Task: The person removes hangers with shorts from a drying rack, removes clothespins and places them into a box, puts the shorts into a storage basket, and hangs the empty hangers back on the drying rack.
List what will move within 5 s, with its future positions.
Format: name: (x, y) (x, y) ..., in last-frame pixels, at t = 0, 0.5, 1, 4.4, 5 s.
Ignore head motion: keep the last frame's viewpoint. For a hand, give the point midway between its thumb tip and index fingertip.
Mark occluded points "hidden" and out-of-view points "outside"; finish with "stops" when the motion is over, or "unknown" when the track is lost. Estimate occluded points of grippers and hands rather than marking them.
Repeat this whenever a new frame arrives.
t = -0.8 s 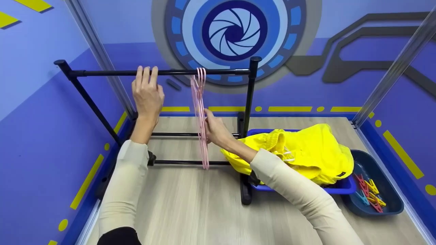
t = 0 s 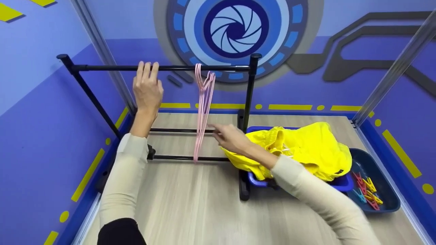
yellow shorts: (294, 152) (287, 154) (289, 153) (288, 154) (285, 156)
left hand: (160, 74) (195, 91) (261, 159) (268, 164) (276, 151)
right hand: (213, 132) (290, 151) (298, 164) (297, 148) (291, 159)

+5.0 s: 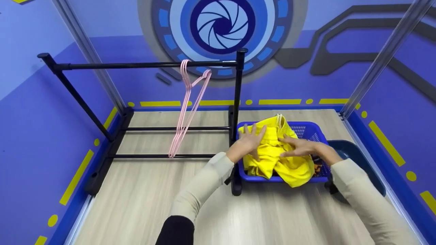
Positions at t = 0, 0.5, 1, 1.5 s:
right hand: (282, 152) (290, 154) (295, 146) (295, 147)

